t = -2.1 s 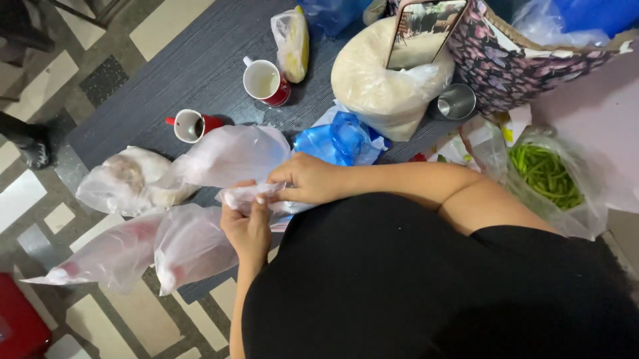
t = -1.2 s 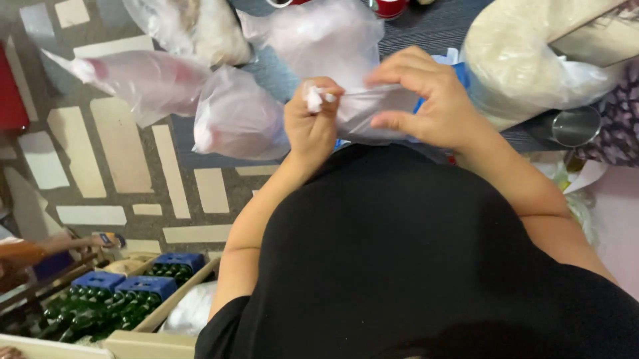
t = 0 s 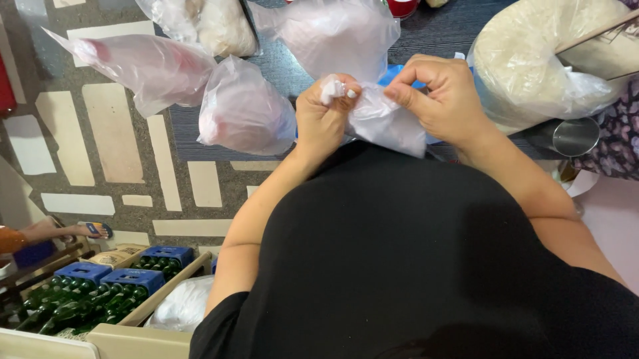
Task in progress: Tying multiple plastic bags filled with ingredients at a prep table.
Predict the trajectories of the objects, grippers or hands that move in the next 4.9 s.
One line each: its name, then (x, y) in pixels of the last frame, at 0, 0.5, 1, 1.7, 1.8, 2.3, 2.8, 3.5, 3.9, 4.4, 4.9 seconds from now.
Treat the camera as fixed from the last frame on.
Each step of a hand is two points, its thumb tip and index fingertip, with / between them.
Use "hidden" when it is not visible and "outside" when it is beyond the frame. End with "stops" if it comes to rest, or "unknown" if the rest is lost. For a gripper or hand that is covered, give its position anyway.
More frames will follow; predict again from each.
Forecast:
translucent white plastic bag: (381, 118) (380, 119) (381, 118) (379, 127) (380, 130) (371, 116) (349, 88) (344, 131) (350, 127) (356, 131) (357, 119)
left hand: (351, 89)/(357, 94) (364, 96)/(345, 108) (353, 83)/(362, 94) (344, 71)/(361, 96) (337, 73)/(359, 104) (305, 69)/(332, 103) (283, 33)/(296, 36) (309, 87)/(317, 83) (331, 96)/(337, 88) (351, 110)/(335, 111) (337, 74)/(341, 92)
right hand: (383, 87)/(392, 95) (377, 91)/(389, 97) (378, 84)/(376, 73) (388, 100)/(385, 103) (393, 115)/(377, 109) (406, 63)/(403, 84) (387, 6)/(390, 3) (365, 135)/(350, 139) (371, 151)/(364, 109) (384, 97)/(390, 91) (368, 97)/(382, 98)

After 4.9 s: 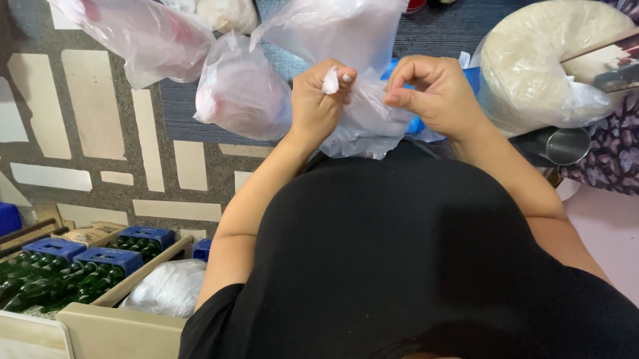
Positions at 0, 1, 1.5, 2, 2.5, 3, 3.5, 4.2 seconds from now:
translucent white plastic bag: (367, 118) (374, 108) (375, 106) (379, 108) (367, 113) (368, 113) (372, 112) (361, 111)
left hand: (351, 69)/(353, 88) (349, 55)/(349, 85) (362, 66)/(364, 64) (371, 73)/(374, 70) (371, 74)/(371, 75) (362, 73)/(352, 80) (353, 62)/(346, 83) (359, 78)/(355, 60)
right hand: (382, 96)/(395, 98) (409, 54)/(399, 79) (411, 53)/(412, 65) (429, 34)/(408, 58) (376, 79)/(386, 78) (388, 53)/(399, 77) (370, 74)/(380, 79) (374, 65)/(378, 58)

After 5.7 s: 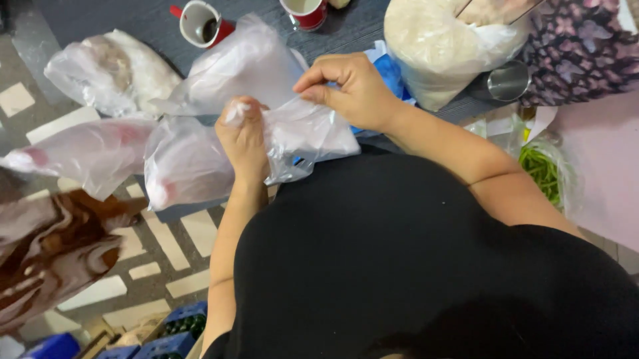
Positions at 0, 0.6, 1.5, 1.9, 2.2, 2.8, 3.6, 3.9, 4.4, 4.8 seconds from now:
translucent white plastic bag: (305, 138) (307, 140) (324, 134) (334, 130) (334, 124) (341, 133) (346, 134) (345, 127) (326, 125) (316, 137)
left hand: (248, 100)/(261, 111) (278, 101)/(287, 105) (315, 109)/(308, 99) (312, 96)/(302, 96) (298, 85)/(299, 106) (318, 88)/(303, 93) (324, 87)/(317, 94) (310, 88)/(313, 90) (291, 99)/(302, 100) (278, 106)/(283, 105)
right hand: (299, 93)/(297, 91) (312, 116)/(312, 108) (334, 105)/(345, 101) (337, 88)/(345, 98) (333, 76)/(333, 75) (332, 89)/(344, 99) (343, 92)/(339, 94) (359, 68)/(354, 70) (340, 93)/(347, 90) (329, 111)/(331, 94)

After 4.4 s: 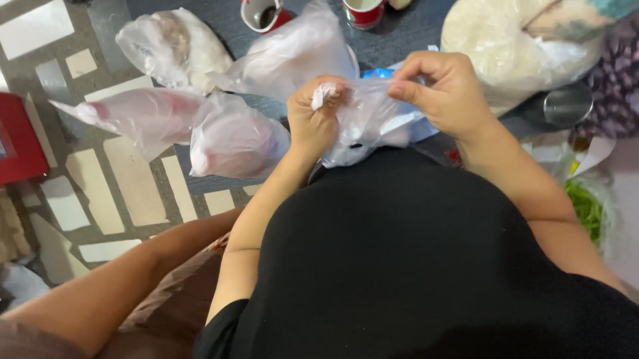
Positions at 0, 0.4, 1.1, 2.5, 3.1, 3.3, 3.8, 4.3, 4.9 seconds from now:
translucent white plastic bag: (367, 120) (356, 130) (341, 148) (358, 131) (333, 133) (339, 134) stops
left hand: (338, 89)/(347, 92) (324, 93)/(328, 94) (313, 108)/(317, 117) (333, 112)/(325, 122) (316, 109)/(309, 107) (324, 109)/(317, 97) (338, 111)/(334, 110) (294, 101)/(310, 113) (311, 98)/(327, 105)
right hand: (387, 89)/(395, 87) (373, 106)/(377, 89) (336, 129)/(336, 111) (375, 73)/(409, 74) (368, 72)/(366, 68) (364, 90)/(356, 69) (348, 80)/(353, 84) (374, 129)/(374, 123) (360, 99)/(361, 96)

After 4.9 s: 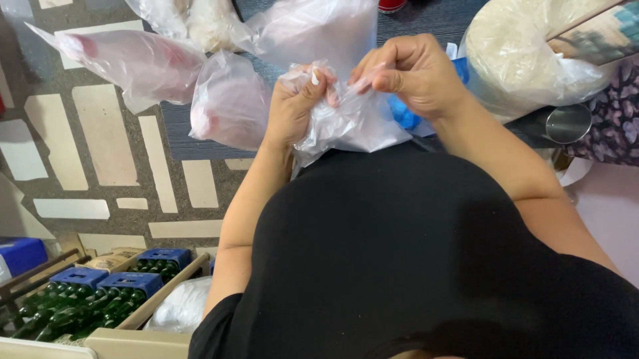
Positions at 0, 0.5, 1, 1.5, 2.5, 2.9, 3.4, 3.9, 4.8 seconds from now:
translucent white plastic bag: (347, 120) (349, 123) (312, 68) (332, 98) (352, 113) (361, 85) (373, 109) (377, 104) (371, 117)
left hand: (320, 74)/(335, 85) (310, 96)/(315, 108) (292, 54)/(298, 49) (300, 68)/(293, 58) (327, 100)/(332, 100) (367, 86)/(338, 38) (341, 84)/(347, 81) (346, 78)/(350, 80) (340, 79)/(352, 86)
right hand: (375, 83)/(375, 80) (387, 107)/(389, 111) outside (363, 40)/(361, 41) (377, 115)/(369, 102) (377, 108)/(384, 103) (384, 84)/(389, 87) (377, 107)/(388, 81) (364, 91)/(374, 94)

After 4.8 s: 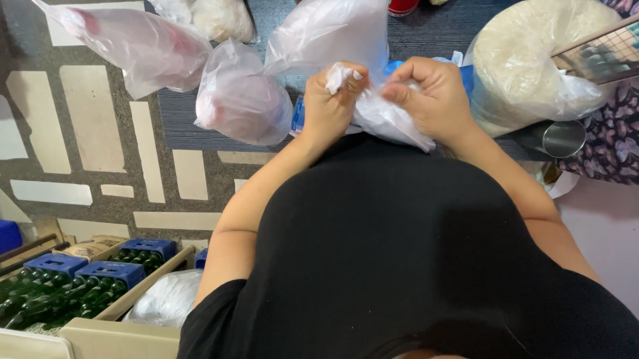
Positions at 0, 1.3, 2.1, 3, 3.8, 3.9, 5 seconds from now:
translucent white plastic bag: (384, 115) (381, 113) (363, 69) (386, 125) (397, 129) (400, 130) (394, 126)
left hand: (359, 73)/(368, 82) (348, 73)/(365, 83) (315, 55)/(320, 68) (366, 81)/(377, 81) (367, 89)/(359, 93) (372, 88)/(363, 94) (358, 75)/(377, 94)
right hand: (380, 87)/(389, 91) (401, 71)/(402, 91) (386, 7)/(384, 3) (395, 125)/(385, 66) (405, 99)/(408, 100) (406, 98)/(411, 103) (429, 77)/(425, 92)

